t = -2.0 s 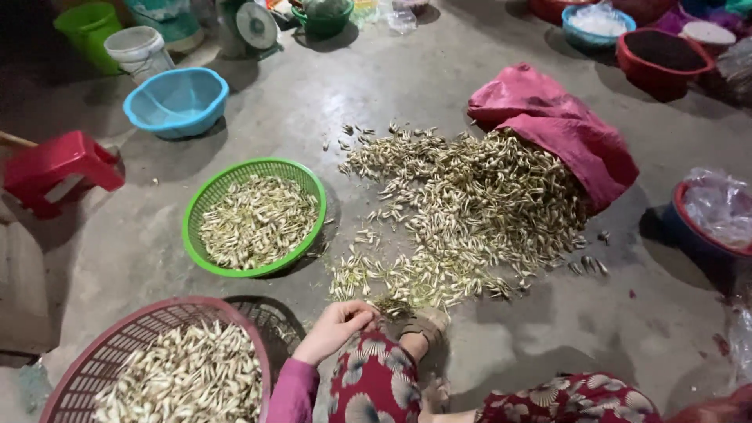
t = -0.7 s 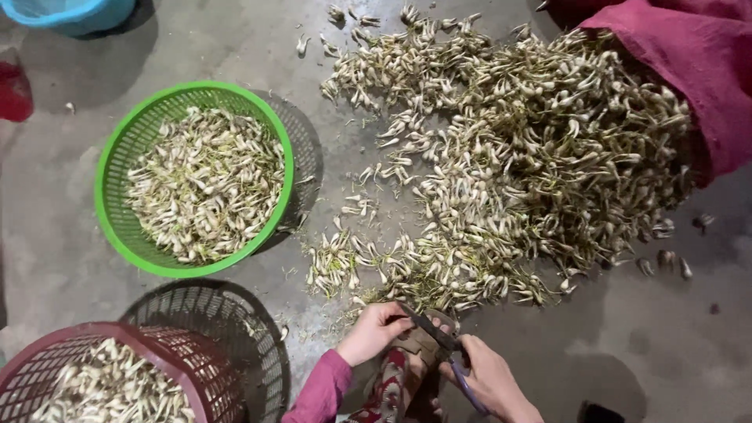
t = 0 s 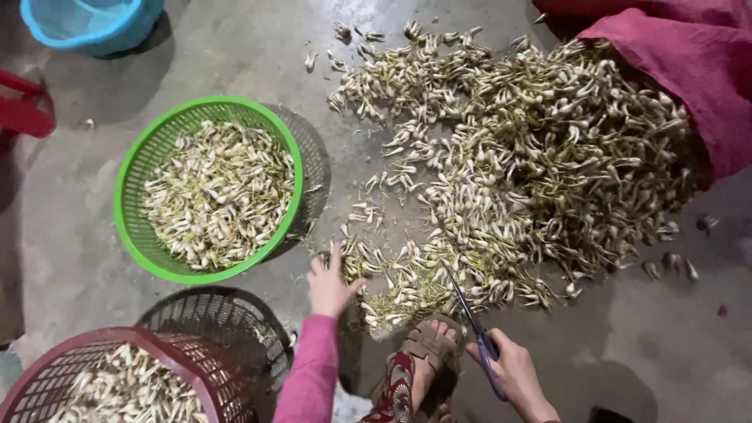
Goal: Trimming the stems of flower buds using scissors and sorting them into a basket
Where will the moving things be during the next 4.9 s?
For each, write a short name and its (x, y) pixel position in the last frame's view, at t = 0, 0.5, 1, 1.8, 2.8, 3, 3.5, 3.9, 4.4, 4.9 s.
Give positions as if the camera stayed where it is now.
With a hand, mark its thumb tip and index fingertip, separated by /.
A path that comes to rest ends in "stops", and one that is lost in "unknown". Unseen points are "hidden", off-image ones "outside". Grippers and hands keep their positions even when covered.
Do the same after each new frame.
purple-handled scissors: (479, 335) (491, 333) (484, 331) (485, 333) (498, 341) (495, 344) (537, 344) (536, 350) (521, 343) (485, 344)
left hand: (364, 277)/(337, 241) (384, 302)/(376, 273) (409, 319)/(391, 275) (404, 281)/(406, 269) (388, 279)/(367, 246) (385, 237)/(366, 204) (372, 261)/(368, 241) (347, 219)/(342, 217) (420, 256)/(426, 246) (439, 297)/(445, 288)
right hand: (468, 346)/(491, 356) (481, 342)/(504, 357) (474, 345)/(495, 356) (475, 346)/(491, 359) (487, 355)/(504, 368) (484, 352)/(504, 366) (522, 344)/(536, 365) (521, 348)/(541, 374) (510, 346)/(522, 365) (474, 353)/(491, 358)

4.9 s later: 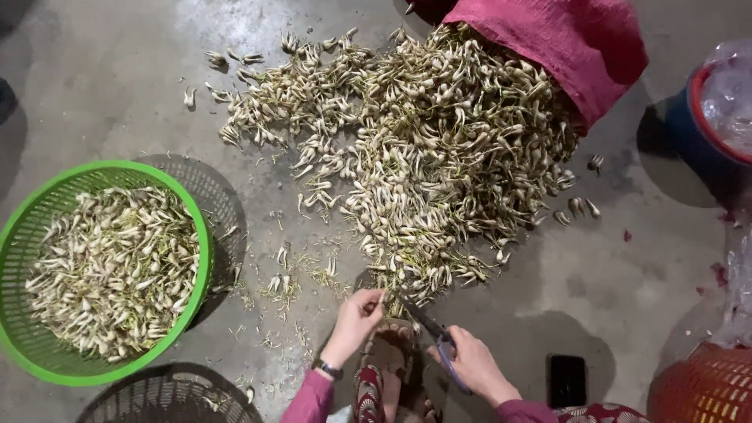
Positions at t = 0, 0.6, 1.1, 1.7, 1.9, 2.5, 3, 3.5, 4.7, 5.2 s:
purple-handled scissors: (438, 336) (450, 331) (447, 337) (434, 338) (441, 340) (445, 338) (435, 342) (494, 306) (422, 335) (432, 343)
left hand: (382, 307)/(385, 296) (371, 287)/(374, 283) (371, 282)/(368, 275) (390, 303)/(390, 296) (371, 297)/(373, 293) (382, 298)/(382, 297) (397, 313)/(394, 312) (402, 292)/(412, 283) (328, 239)/(332, 209) (270, 289)/(273, 261)
right hand: (429, 349)/(448, 347) (438, 339)/(462, 349) (434, 344)/(455, 349) (424, 351)/(449, 353) (430, 345)/(454, 351) (434, 345)/(456, 352) (423, 352)/(448, 355) (481, 305)/(491, 325) (416, 343)/(430, 343) (421, 363)/(440, 361)

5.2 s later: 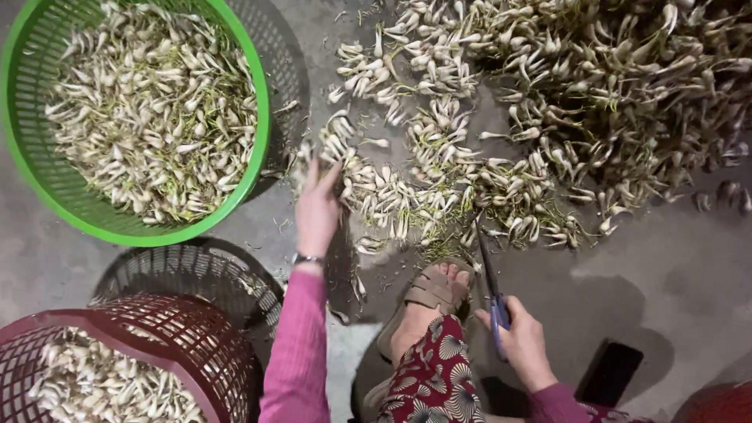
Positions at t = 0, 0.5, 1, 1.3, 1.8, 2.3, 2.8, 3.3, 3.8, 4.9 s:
purple-handled scissors: (495, 297) (477, 296) (463, 303) (455, 300) (467, 297) (466, 300) (445, 299) (446, 301) (451, 301) (452, 299)
small bunch of white buds: hidden hidden hidden hidden hidden (337, 183) (389, 245) (378, 249) (313, 274) hidden
left hand: (329, 191)/(339, 158) (384, 175)/(391, 167) (387, 213)/(388, 203) (409, 252)/(419, 247) (364, 189)/(361, 201) (348, 179)/(343, 170) (386, 249)/(395, 238) (382, 254)/(389, 241) (317, 286)/(319, 266) (333, 180)/(312, 182)
right hand: (478, 315)/(497, 318) (464, 318)/(479, 318) (457, 318)/(473, 324) (453, 313)/(465, 319) (453, 309)/(478, 319) (454, 313)/(476, 323) (444, 311)/(448, 306) (450, 318)/(449, 311) (447, 314)/(460, 322) (443, 314)/(464, 318)

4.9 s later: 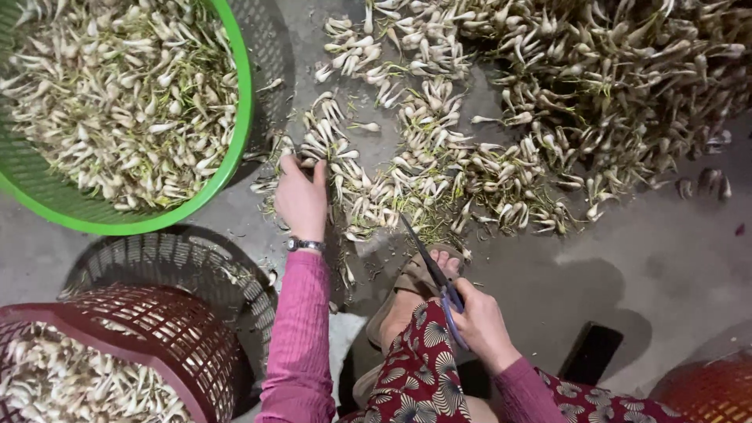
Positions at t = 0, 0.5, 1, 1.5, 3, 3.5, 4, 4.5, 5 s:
purple-handled scissors: (443, 286) (441, 288) (425, 286) (447, 278) (448, 276) (439, 281) (426, 286) (445, 278) (441, 280)
white bud with green stem: hidden (323, 187) (372, 246) hidden hidden hidden hidden hidden hidden
white bud with green stem: hidden hidden hidden hidden hidden (340, 203) (374, 241) hidden hidden
left hand: (321, 164)/(299, 165) (334, 202)/(326, 185) (367, 261)/(365, 268) (296, 161)/(291, 156) (307, 138)/(315, 122) (332, 202)/(345, 197) (376, 247)/(384, 242) (338, 135)/(329, 145) (353, 167)/(352, 161)
right hand: (434, 301)/(454, 305) (435, 302)/(454, 308) (417, 301)/(437, 292) (432, 294)/(458, 298) (433, 293)/(460, 299) (432, 296)/(438, 288) (426, 298)/(440, 302) (433, 294)/(445, 287) (433, 296)/(441, 288)

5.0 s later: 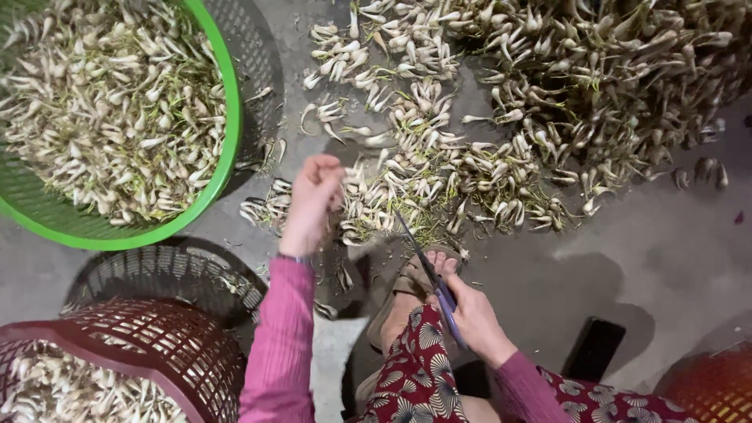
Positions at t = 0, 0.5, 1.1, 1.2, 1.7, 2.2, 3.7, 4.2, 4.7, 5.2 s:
white bud with green stem: (344, 174) (379, 237) hidden hidden hidden hidden hidden hidden hidden hidden
white bud with green stem: hidden hidden hidden hidden (353, 189) (372, 242) hidden hidden hidden hidden
left hand: (343, 173)/(342, 167) (373, 237)/(371, 229) (326, 210)/(329, 198) (316, 193)/(318, 186) (358, 191)/(355, 189) (377, 246)/(383, 235) (367, 195)/(372, 187) (351, 202)/(349, 195) (363, 221)/(368, 212) (368, 179)/(361, 171)
right hand: (429, 298)/(438, 289) (417, 299)/(430, 293) (433, 299)/(448, 300) (432, 298)/(455, 306) (433, 299)/(454, 305) (427, 298)/(437, 302) (439, 301)/(463, 307) (437, 301)/(455, 307) stops

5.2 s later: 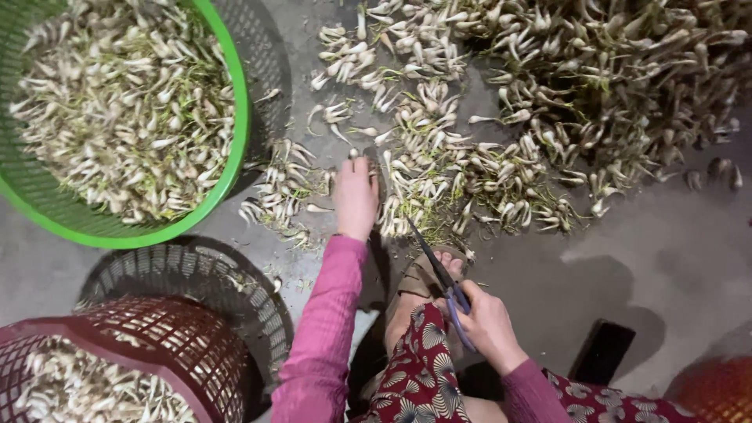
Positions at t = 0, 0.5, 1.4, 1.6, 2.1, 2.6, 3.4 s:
purple-handled scissors: (449, 287) (445, 289) (458, 285) (463, 282) (463, 286) stops
left hand: (374, 179)/(366, 171) (392, 244)/(396, 234) (345, 211)/(346, 204) (406, 199)/(392, 191) (383, 196)/(381, 191) (376, 193)/(379, 185) (401, 226)/(410, 220)
right hand: (440, 302)/(461, 310) (443, 305)/(453, 303) (446, 301)/(471, 311) (452, 298)/(478, 308) (453, 299)/(479, 310) (453, 300)/(474, 312) (456, 301)/(470, 312)

